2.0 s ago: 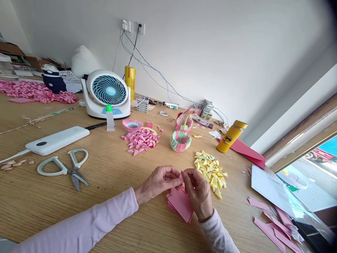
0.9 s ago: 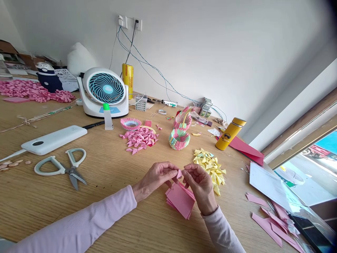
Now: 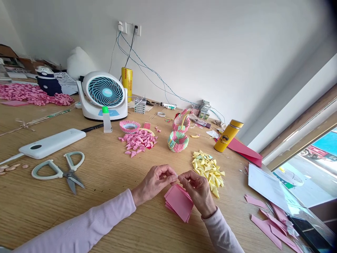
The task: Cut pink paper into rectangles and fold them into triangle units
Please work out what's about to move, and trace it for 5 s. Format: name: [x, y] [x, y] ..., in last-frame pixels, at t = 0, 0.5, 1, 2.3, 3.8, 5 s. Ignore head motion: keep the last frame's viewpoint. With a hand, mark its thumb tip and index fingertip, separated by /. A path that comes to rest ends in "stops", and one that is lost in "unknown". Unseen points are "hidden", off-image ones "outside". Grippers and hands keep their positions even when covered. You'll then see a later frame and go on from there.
left hand: [179, 177]/[177, 181] [179, 178]/[176, 178] [179, 176]/[176, 178] [176, 169]/[174, 179] [176, 177]/[178, 177] [175, 177]/[178, 176]
right hand: [179, 178]/[179, 183] [179, 177]/[179, 183] [180, 176]/[178, 180] [176, 179]/[174, 178] [184, 171]/[182, 171] [183, 170]/[180, 172]

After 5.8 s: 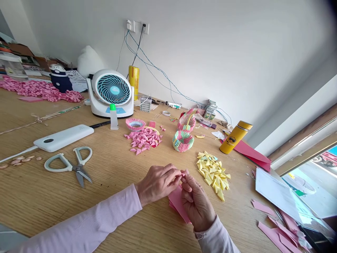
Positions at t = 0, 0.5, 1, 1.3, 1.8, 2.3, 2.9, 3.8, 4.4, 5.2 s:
small folded pink paper triangle: [183, 174] [183, 165] [190, 153] [191, 143] [188, 142] [188, 141] [187, 142] [185, 142] hidden hidden
left hand: [178, 176]/[181, 176] [179, 167]/[180, 167] [180, 154]/[181, 150] [185, 149]/[185, 143] [183, 147]/[186, 145] [183, 148]/[184, 146] [183, 148]/[184, 145] [185, 150]/[183, 143] [184, 149]/[183, 143] [187, 148]/[185, 145]
right hand: [187, 171]/[183, 172] [186, 167]/[185, 164] [191, 152]/[191, 152] [193, 143]/[193, 142] [190, 142]/[189, 141] [189, 142]/[188, 141] [188, 143]/[187, 142] [186, 144]/[185, 144] stops

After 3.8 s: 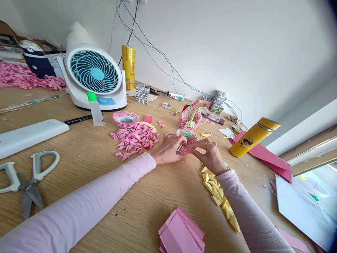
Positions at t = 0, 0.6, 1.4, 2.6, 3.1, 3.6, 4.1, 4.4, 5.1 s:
pink, green and yellow origami bowl: [186, 142] [186, 142] [186, 142] [189, 143] [186, 144] [191, 157] [191, 160] [188, 159] [188, 159]
pink paper rectangle: [181, 233] [181, 233] [181, 233] [181, 233] [181, 233] [181, 233] [181, 233] [178, 231] [189, 199]
left hand: [187, 155]/[185, 146] [186, 154]/[185, 147] [190, 153]/[187, 148] [194, 139]/[185, 144] [189, 134]/[180, 141] [191, 169]/[188, 165] [192, 176]/[194, 171] [185, 207]/[188, 206] [187, 209]/[171, 215]
right hand: [188, 148]/[187, 148] [187, 150]/[186, 148] [189, 151]/[187, 146] [203, 178]/[197, 174] [201, 187]/[194, 184] [211, 204]/[203, 199] outside/[189, 243] outside [203, 216]/[202, 220]

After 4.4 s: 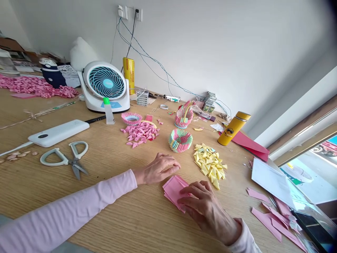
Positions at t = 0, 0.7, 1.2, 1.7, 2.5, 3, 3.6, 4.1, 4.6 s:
pink paper rectangle: [176, 191] [183, 169] [183, 172] [183, 172] [181, 169] [185, 167] [182, 172] [178, 173] [178, 174]
left hand: [179, 169]/[181, 171] [179, 166]/[170, 173] [177, 169]/[177, 172] [178, 168]/[176, 167] [178, 165]/[175, 176] [173, 156]/[171, 168] [177, 167]/[178, 169] [179, 165]/[179, 174] [178, 167]/[179, 174]
right hand: [183, 206]/[178, 207] [189, 170]/[190, 175] [192, 171]/[191, 176] [193, 171]/[190, 174] [191, 173]/[188, 169] [190, 170]/[186, 168] [189, 171]/[187, 174] [189, 174]/[184, 181] [187, 179]/[183, 183]

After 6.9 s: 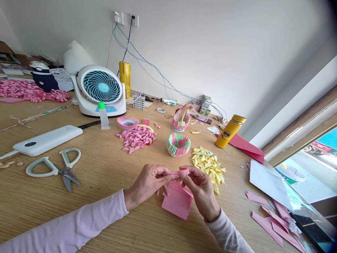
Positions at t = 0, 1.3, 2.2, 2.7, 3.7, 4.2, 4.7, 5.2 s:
pink paper rectangle: [179, 174] [176, 174] [180, 172] [180, 164] [175, 178] [174, 176] stops
left hand: [180, 177]/[175, 183] [178, 178]/[174, 186] [179, 178]/[175, 186] [178, 173]/[176, 180] [177, 172]/[176, 172] [176, 173]/[177, 172] [178, 175]/[175, 174] [175, 173]/[173, 174]
right hand: [181, 174]/[179, 171] [179, 177]/[180, 170] [181, 176]/[183, 163] [181, 168]/[181, 175] [181, 174]/[179, 173] [178, 178]/[176, 174] [176, 177]/[174, 177] [176, 176]/[175, 179]

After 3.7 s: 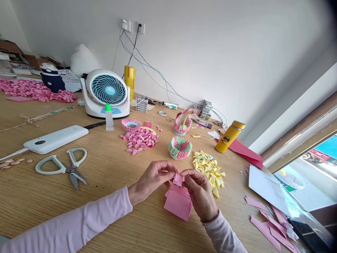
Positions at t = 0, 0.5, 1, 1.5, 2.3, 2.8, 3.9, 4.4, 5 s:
pink paper rectangle: [179, 179] [177, 177] [177, 176] [177, 176] [179, 179] [179, 181] [174, 175] [173, 169] [176, 171]
left hand: [180, 174]/[179, 174] [179, 175]/[180, 174] [181, 177]/[178, 176] [178, 175]/[176, 176] [181, 175]/[175, 180] [179, 173]/[183, 177] [180, 177]/[175, 171] [178, 169]/[176, 179] [180, 174]/[180, 183]
right hand: [183, 176]/[181, 175] [181, 180]/[179, 176] [179, 179]/[177, 178] [179, 177]/[178, 181] [182, 177]/[181, 181] [184, 175]/[178, 174] [180, 179]/[180, 177] [183, 182]/[175, 178] [182, 175]/[182, 179]

